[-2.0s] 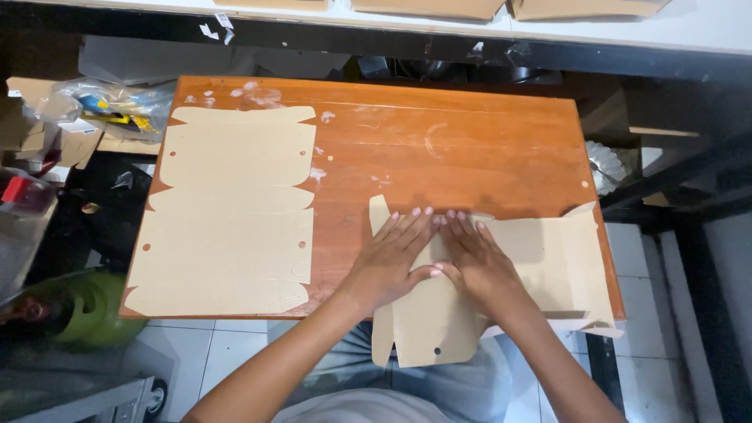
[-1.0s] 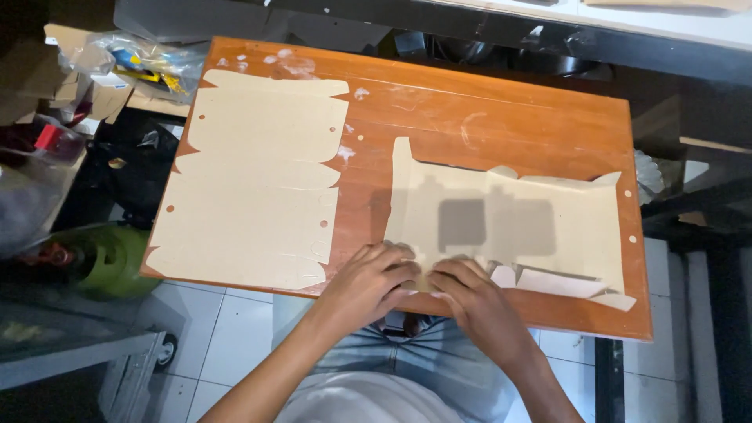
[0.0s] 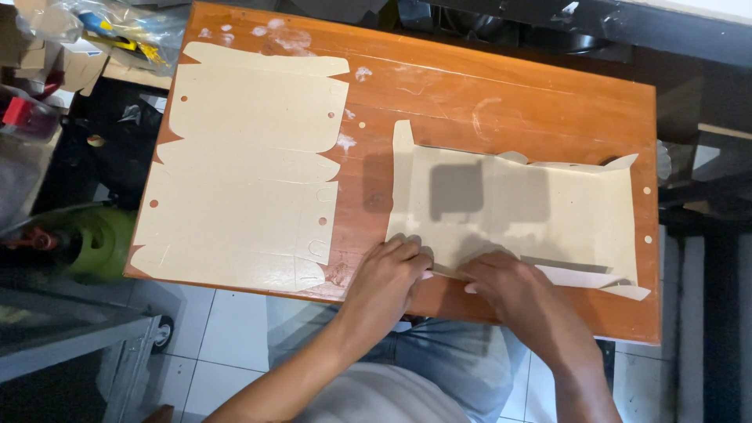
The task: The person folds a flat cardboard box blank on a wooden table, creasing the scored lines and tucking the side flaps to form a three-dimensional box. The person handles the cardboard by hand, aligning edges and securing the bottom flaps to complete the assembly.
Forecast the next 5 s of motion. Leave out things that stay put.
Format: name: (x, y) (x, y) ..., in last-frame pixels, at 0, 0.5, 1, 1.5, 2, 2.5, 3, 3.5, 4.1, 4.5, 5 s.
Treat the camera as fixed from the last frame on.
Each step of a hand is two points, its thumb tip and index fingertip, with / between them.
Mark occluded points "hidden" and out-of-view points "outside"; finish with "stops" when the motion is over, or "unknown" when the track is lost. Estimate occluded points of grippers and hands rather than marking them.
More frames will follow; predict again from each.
tan cardboard box blank: (510, 221) (508, 217) (510, 219) (509, 220) (464, 226) (443, 275) (421, 330) (411, 323) (385, 298) (401, 311) (397, 317)
left hand: (416, 270)/(422, 277) (441, 273)/(432, 267) (430, 263)/(429, 263) (429, 260)/(433, 237) (342, 219)/(367, 223) (382, 204)/(388, 186) (455, 219)/(445, 237) (462, 237)/(437, 261) (426, 235)/(442, 212) (427, 243)/(429, 221) (428, 239)/(432, 233)
right hand: (472, 288)/(456, 285) (473, 266)/(466, 277) (473, 281)/(455, 263) (420, 317)/(452, 270) (428, 329)/(433, 280) (392, 367)/(381, 299) (535, 250)/(559, 201) (541, 244)/(519, 213) (478, 226)/(468, 217) (468, 238)/(457, 217) (465, 262)/(455, 239)

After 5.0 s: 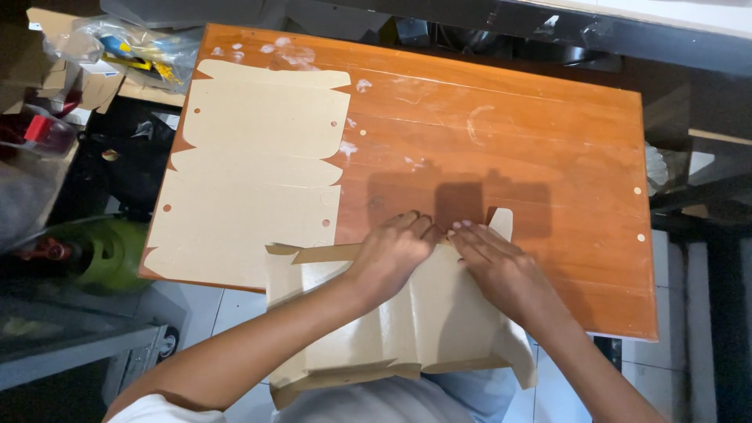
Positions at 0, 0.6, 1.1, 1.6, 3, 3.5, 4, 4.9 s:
tan cardboard box blank: (397, 315) (397, 309) (397, 306) (394, 309) (388, 303) (393, 305) (400, 305) (468, 306)
left hand: (425, 240)/(429, 235) (425, 246)/(434, 222) (429, 240)/(442, 226) (431, 235)/(440, 232) (460, 294)/(463, 232) (461, 309)/(449, 247) (457, 315)/(454, 248) (355, 289)/(357, 296)
right hand: (461, 261)/(451, 240) (490, 240)/(483, 214) (494, 236)/(481, 227) (487, 258)/(480, 252) (457, 280)/(470, 240) (442, 289)/(458, 243) (458, 288)/(476, 243) (429, 376)/(440, 359)

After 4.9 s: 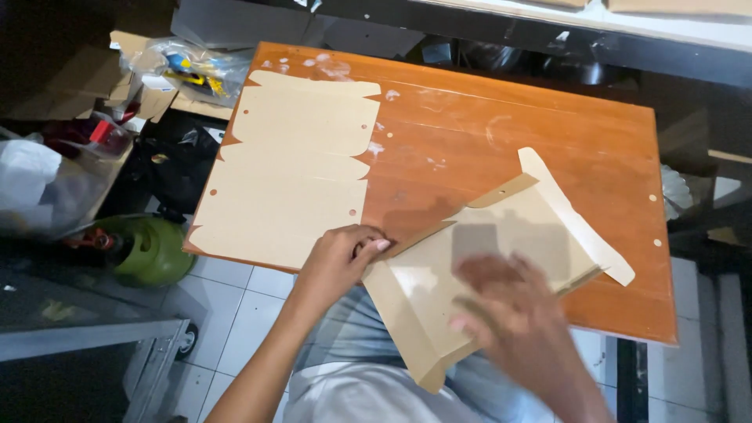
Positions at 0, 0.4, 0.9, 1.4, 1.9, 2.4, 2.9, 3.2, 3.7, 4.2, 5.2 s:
tan cardboard box blank: (488, 261) (480, 224) (475, 211) (471, 199) (477, 198) (474, 185) (473, 185) (472, 187) (456, 178) (468, 188) (482, 189)
left hand: (385, 240)/(386, 251) (384, 252)/(378, 264) (399, 260)/(387, 268) (406, 264)/(394, 270) (415, 269)/(403, 246) (420, 248)/(401, 229) (417, 244)/(397, 238) (420, 252)/(407, 253) (397, 225)/(375, 235) (506, 319)/(500, 274) (493, 267)/(483, 286)
right hand: (449, 318)/(460, 301) (484, 354)/(435, 316) (386, 326)/(407, 282) (433, 294)/(451, 279) (432, 278)/(437, 257) (430, 275)/(434, 253) (436, 278)/(442, 259) (432, 279)/(436, 259) (451, 256)/(462, 243) (496, 260)/(504, 253) (492, 284)/(514, 267)

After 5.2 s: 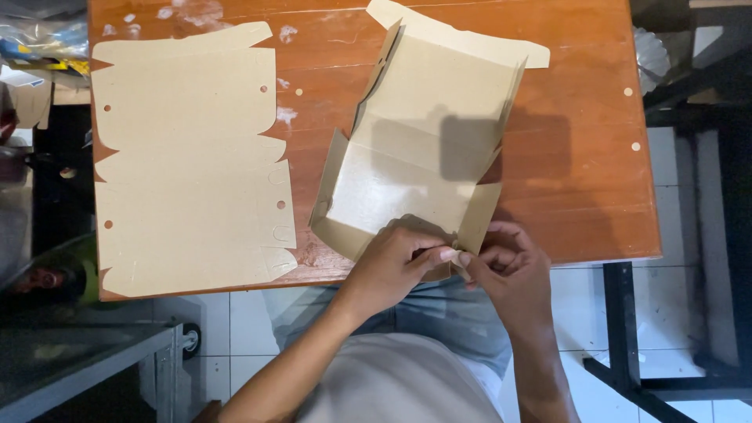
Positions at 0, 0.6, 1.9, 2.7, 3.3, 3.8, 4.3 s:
tan cardboard box blank: (425, 147) (433, 148) (428, 151) (431, 137) (413, 188) (415, 198) (447, 193)
left hand: (453, 243)/(448, 263) (458, 256)/(468, 255) (353, 176)/(318, 125) (345, 175)/(346, 182) (327, 179)/(334, 196) (328, 185)/(328, 216) (340, 202)/(338, 224)
right hand: (458, 257)/(479, 227) (458, 260)/(481, 226) (496, 218)/(503, 217) (372, 155)/(381, 149) (364, 179)/(377, 210) (384, 193)/(392, 178) (420, 183)/(427, 184)

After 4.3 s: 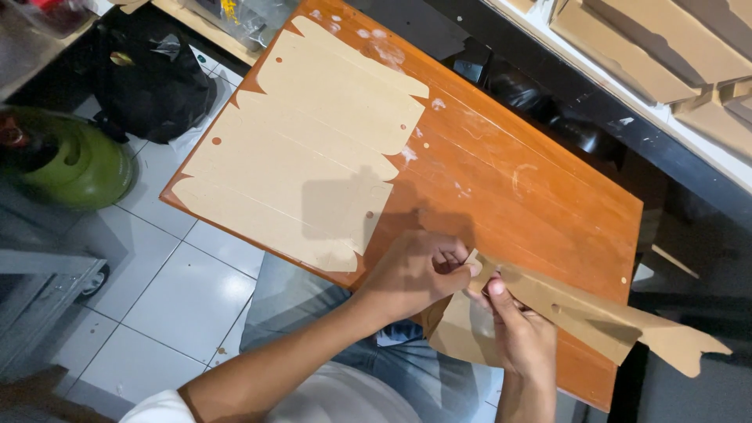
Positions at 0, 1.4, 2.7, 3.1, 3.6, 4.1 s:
tan cardboard box blank: (535, 305) (514, 308) (507, 302) (506, 301) (493, 271) (486, 241)
left hand: (472, 270)/(459, 284) (452, 267)/(424, 280) (425, 268)/(424, 296) (429, 270)/(428, 287) (406, 254)/(417, 240) (516, 309)/(509, 297)
right hand: (492, 282)/(486, 283) (471, 285)/(469, 278) (446, 277)/(442, 278) (439, 274)/(442, 295) (459, 302)/(456, 291) (502, 313)/(528, 279)

